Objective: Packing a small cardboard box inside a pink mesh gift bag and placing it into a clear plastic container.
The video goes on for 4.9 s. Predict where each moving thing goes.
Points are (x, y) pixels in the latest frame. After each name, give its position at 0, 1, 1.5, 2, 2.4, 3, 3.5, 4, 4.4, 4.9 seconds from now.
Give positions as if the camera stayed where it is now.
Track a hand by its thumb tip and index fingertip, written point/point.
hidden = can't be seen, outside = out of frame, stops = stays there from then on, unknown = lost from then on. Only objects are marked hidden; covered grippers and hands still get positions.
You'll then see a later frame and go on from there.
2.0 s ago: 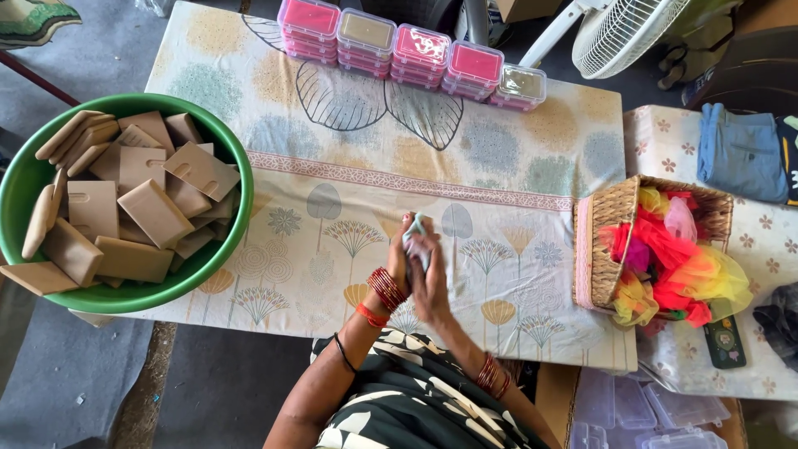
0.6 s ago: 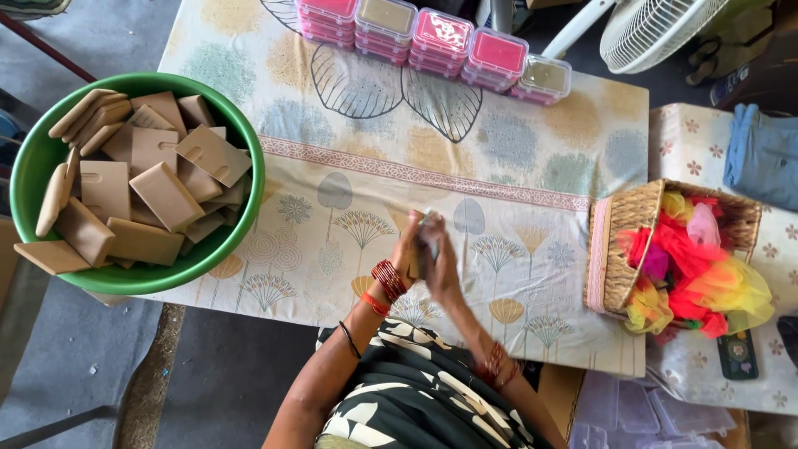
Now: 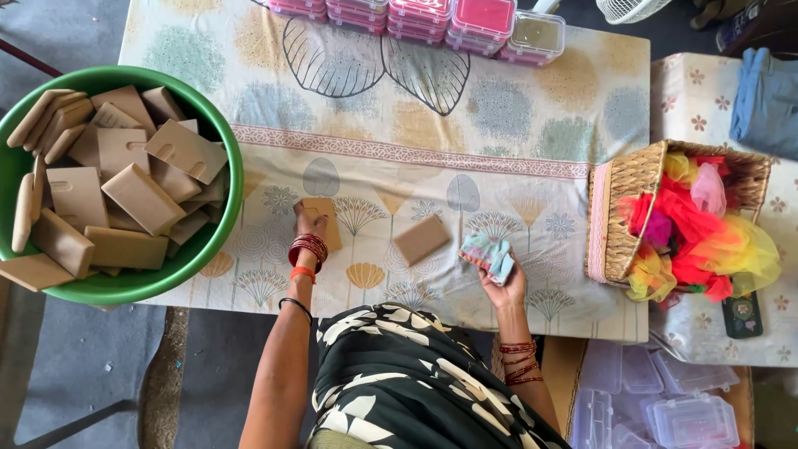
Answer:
small brown cardboard box: (322, 223) (325, 241) stops
small brown cardboard box: (421, 239) (435, 265) (432, 260) (445, 215) (439, 211) (433, 193) (438, 205) (445, 219) hidden hidden
light blue wiping cloth: (489, 257) (488, 243) (495, 239) (464, 228) (456, 207) (436, 228) (450, 202) (472, 194) (450, 208) (459, 199)
left hand: (325, 217)/(308, 204) (426, 260)/(410, 217) (433, 279)/(442, 232) (442, 204)/(470, 199) (434, 198)/(452, 193) (420, 191)/(441, 183) (427, 198)/(445, 181) (434, 205)/(449, 183) (426, 205)/(455, 193) (434, 209)/(459, 201)
right hand: (511, 251)/(500, 242) (516, 232)/(504, 222) (526, 234)/(513, 221) (451, 254)/(454, 230) (454, 223)/(456, 196) (431, 244)/(434, 212) (447, 209)/(448, 181) (463, 209)/(468, 183) (448, 222)/(453, 190) (455, 209)/(460, 180)

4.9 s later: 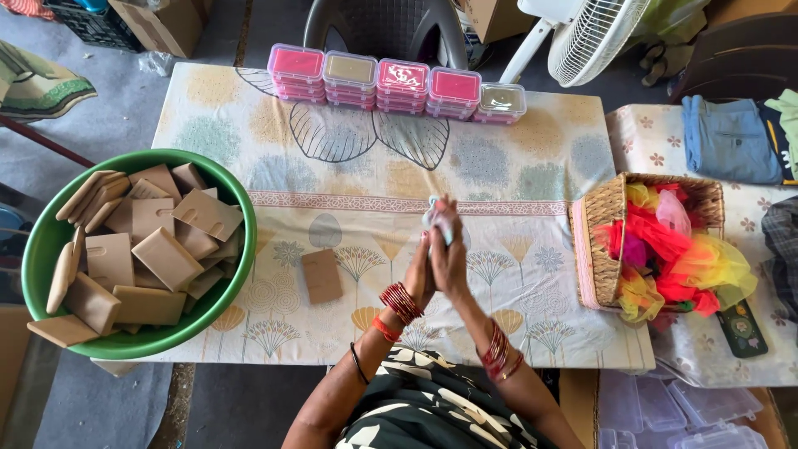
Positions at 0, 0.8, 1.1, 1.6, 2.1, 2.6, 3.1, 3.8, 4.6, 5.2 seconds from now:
small brown cardboard box: hidden (413, 241) (433, 252) (433, 255) (439, 267) (405, 240) (412, 239) (430, 264) hidden hidden
light blue wiping cloth: (439, 220) (427, 239) (447, 215) (446, 218) (440, 227) (439, 268) (441, 268) (445, 229) (431, 226) (419, 243)
left hand: (420, 236)/(442, 230) (403, 228)/(429, 227) (421, 232)/(442, 225) (421, 236)/(442, 229) (423, 242)/(449, 252) (400, 226)/(397, 219) (407, 227)/(386, 208) (422, 235)/(441, 234) (419, 242)/(438, 236) (401, 230)/(432, 230)
right hand: (435, 228)/(438, 203) (426, 257)/(428, 237) (448, 229)/(453, 204) (448, 227)/(452, 203) (459, 219)/(453, 213) (438, 262)/(435, 243) (445, 262)/(439, 245) (442, 234)/(442, 215) (431, 230)/(437, 213) (416, 257)/(416, 237)

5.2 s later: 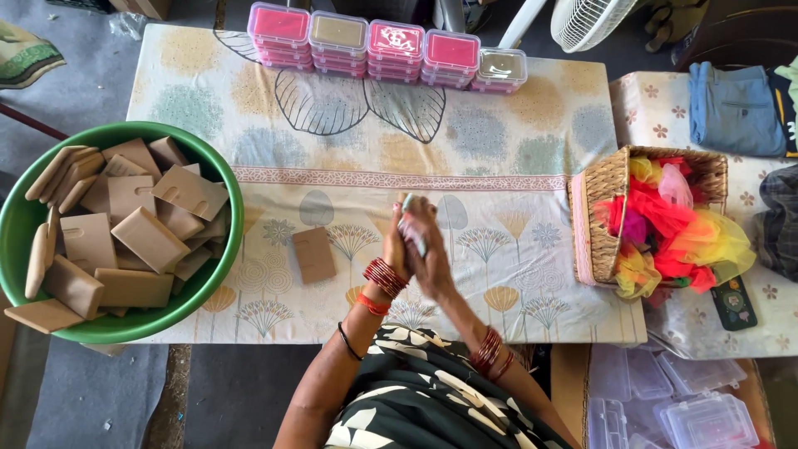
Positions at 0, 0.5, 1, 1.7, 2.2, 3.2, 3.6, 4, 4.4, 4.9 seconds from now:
small brown cardboard box: hidden (404, 221) (411, 230) (422, 243) (415, 246) (423, 244) (416, 233) (410, 224) (419, 239) (412, 231)
light blue wiping cloth: (413, 223) (413, 224) (411, 227) (430, 205) (425, 212) (436, 211) (424, 232) (414, 245) (435, 220) (434, 217)
left hand: (394, 208)/(425, 207) (391, 206)/(420, 205) (385, 211)/(418, 209) (401, 216)/(427, 204) (397, 215)/(416, 201) (401, 215)/(431, 204) (388, 217)/(427, 214) (379, 212)/(422, 221) (419, 214)/(438, 211) (414, 213)/(430, 210)
right hand: (409, 237)/(409, 217) (408, 243)/(405, 219) (407, 242)/(405, 217) (431, 212)/(429, 190) (417, 219)/(416, 193) (434, 215)/(431, 195) (417, 237)/(413, 218) (409, 255)/(405, 235) (430, 237)/(433, 212) (426, 233)/(427, 208)

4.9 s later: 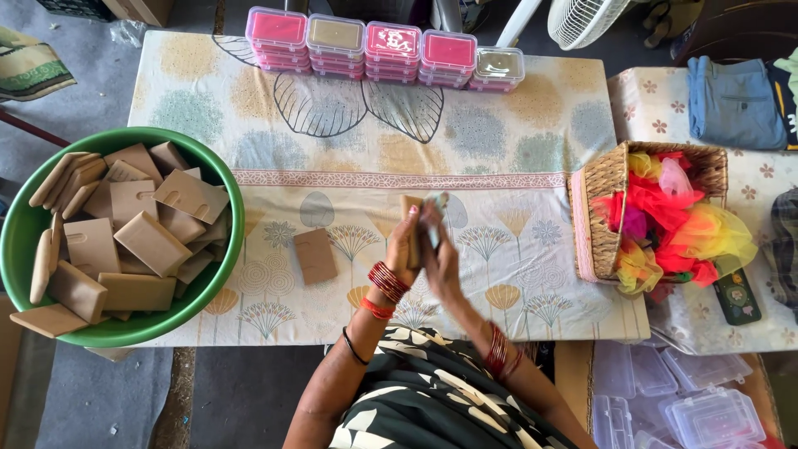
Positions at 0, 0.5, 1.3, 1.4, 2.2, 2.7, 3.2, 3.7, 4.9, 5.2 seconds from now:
small brown cardboard box: (413, 231) (415, 233) (414, 233) (429, 245) (418, 225) (399, 215) (420, 226) (413, 204) (426, 229) (406, 206)
light blue wiping cloth: (434, 217) (440, 217) (439, 239) (449, 216) (461, 217) (437, 237) (443, 251) (419, 219) (434, 188) (415, 218)
left hand: (414, 213)/(431, 210) (422, 225)/(422, 220) (410, 222)/(406, 213) (432, 234)/(428, 219) (417, 223)/(401, 215) (390, 209)/(374, 207) (415, 223)/(406, 196) (400, 212)/(425, 211) (407, 216)/(419, 196) (398, 221)/(416, 211)
right hand: (426, 233)/(427, 208) (437, 230)/(437, 206) (441, 237)/(436, 217) (452, 220)/(449, 199) (462, 223)/(465, 199) (440, 245)/(444, 222) (454, 249)/(445, 233) (412, 244)/(412, 218) (429, 200)/(434, 174) (407, 236)/(411, 205)

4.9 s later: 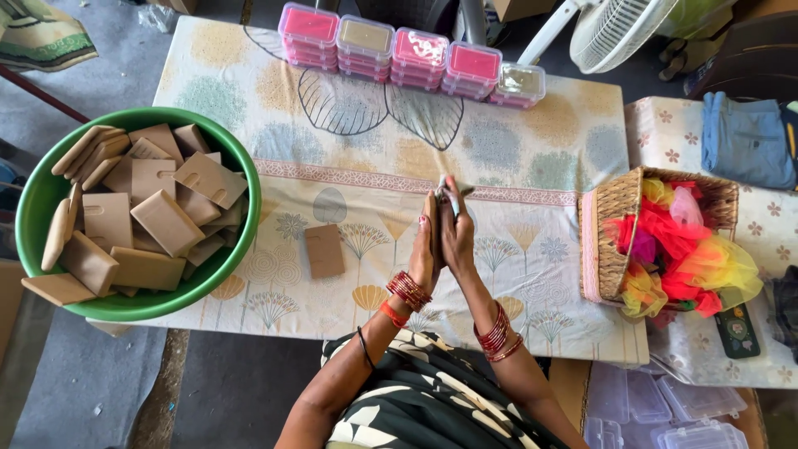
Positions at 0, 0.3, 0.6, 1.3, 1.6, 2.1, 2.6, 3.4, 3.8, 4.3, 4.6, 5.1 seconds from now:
small brown cardboard box: (438, 233) (418, 210) (421, 215) (424, 213) (425, 213) (419, 219) (420, 221) (432, 239) (439, 249) (437, 224) (436, 210) (437, 209)
light blue wiping cloth: (450, 193) (430, 222) (434, 227) (448, 209) (425, 228) (428, 237) (431, 244) (458, 208) (459, 209) (456, 216) (437, 237) (438, 229)
left hand: (421, 220)/(433, 200) (410, 224)/(428, 215) (413, 224)/(420, 207) (423, 227)/(439, 212) (420, 233)/(428, 209) (403, 223)/(429, 223) (402, 224)/(429, 218) (434, 232)/(445, 213) (429, 224)/(449, 216) (428, 224)/(447, 212) (417, 223)/(437, 212) (417, 228)/(438, 218)
right hand: (445, 205)/(451, 180) (420, 238)/(426, 208) (428, 244)/(433, 214) (439, 216)/(449, 188) (417, 243)/(428, 210) (417, 254)/(422, 226) (421, 255)/(423, 230) (446, 215)/(457, 186) (451, 211)/(459, 186) (446, 218)/(455, 190) (427, 253)/(436, 220) (426, 249)/(437, 218)

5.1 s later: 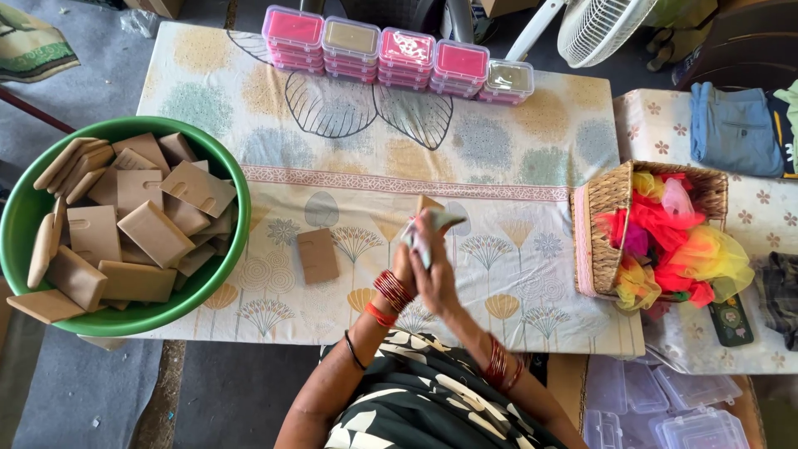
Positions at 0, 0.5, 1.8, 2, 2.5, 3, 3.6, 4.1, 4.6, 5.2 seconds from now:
small brown cardboard box: (426, 212) (426, 215) (429, 256) (423, 241) (427, 237) (424, 228) (421, 238) (413, 226) (421, 238) (419, 239)
light blue wiping cloth: (428, 232) (435, 230) (447, 214) (439, 225) (445, 227) (441, 221) (462, 226) (429, 251) (434, 237) (449, 239)
left hand: (408, 232)/(428, 221) (410, 222)/(436, 224) (416, 232)/(439, 231) (414, 228)/(436, 223) (418, 227)/(435, 221) (414, 222)/(434, 218) (405, 227)/(428, 228) (405, 223)/(412, 213) (413, 229)/(422, 217) (422, 234)/(405, 214)
right hand: (417, 252)/(427, 221) (425, 244)/(433, 217) (437, 221)/(448, 192) (428, 236)/(440, 209) (439, 235)/(450, 210) (430, 233)/(444, 207) (482, 211)/(471, 206) (413, 262)/(424, 232) (433, 253)/(436, 225) (451, 240)/(445, 228)

